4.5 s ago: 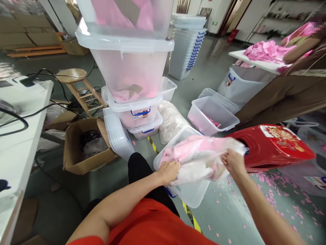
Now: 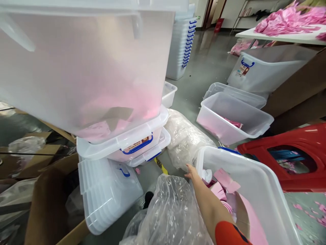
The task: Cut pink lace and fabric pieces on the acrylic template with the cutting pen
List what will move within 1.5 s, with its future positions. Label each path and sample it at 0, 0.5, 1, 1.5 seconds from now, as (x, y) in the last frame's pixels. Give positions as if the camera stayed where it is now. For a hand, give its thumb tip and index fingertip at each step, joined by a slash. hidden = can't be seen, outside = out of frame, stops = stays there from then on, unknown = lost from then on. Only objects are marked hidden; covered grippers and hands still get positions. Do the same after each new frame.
plastic bag stuffed with whitish film: (184, 138) (186, 134) (192, 134) (225, 166)

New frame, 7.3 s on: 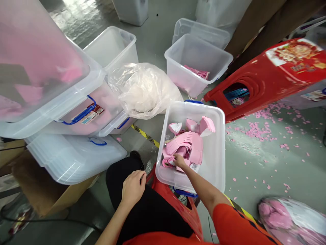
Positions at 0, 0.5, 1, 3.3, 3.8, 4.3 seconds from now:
pink fabric stack with white printed paper: hidden hidden (152, 166) hidden hidden (134, 172)
curved pink fabric stack: (207, 126) (190, 117) stops
left hand: (144, 174)/(147, 176) (142, 174)/(145, 176) (151, 170)/(145, 158) unknown
right hand: (172, 157)/(173, 155) (174, 160)/(175, 158) (167, 172)/(166, 168) unknown

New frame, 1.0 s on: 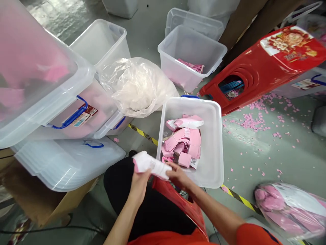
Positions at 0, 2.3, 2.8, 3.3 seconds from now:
pink fabric stack with white printed paper: (151, 165) hidden hidden (134, 172)

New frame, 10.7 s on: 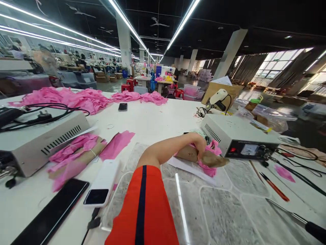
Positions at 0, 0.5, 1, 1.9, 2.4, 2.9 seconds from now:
pink fabric stack with white printed paper: hidden hidden outside (203, 150) (203, 166) (212, 188)
pink fabric bundle tied with cardboard: (204, 155) (200, 151) (174, 137) (161, 143) stops
white paper strip: (191, 170) (191, 170) (191, 170) (191, 170) (219, 166) (241, 164)
left hand: (204, 156)/(204, 153) (195, 158)/(206, 142) (179, 142)/(179, 128) (195, 139)/(195, 135) (183, 153)/(183, 144) (184, 171)/(174, 163)

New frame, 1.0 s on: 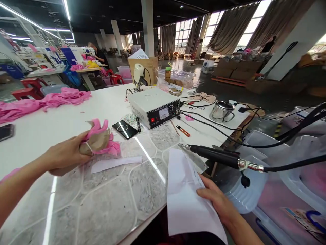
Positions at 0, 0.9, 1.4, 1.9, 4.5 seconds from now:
pink fabric stack with white printed paper: (190, 197) (81, 162) (88, 179) (124, 181) hidden
pink fabric bundle tied with cardboard: (92, 146) (77, 163) stops
white paper strip: (116, 163) (116, 163) (141, 148) (145, 140) hidden
left hand: (90, 152)/(89, 134) (79, 150)/(83, 144) (73, 173)/(75, 161) (80, 194)/(75, 188) unknown
right hand: (195, 188)/(183, 172) (136, 163)/(132, 151) (149, 148)/(149, 150) (149, 147)/(151, 149) unknown

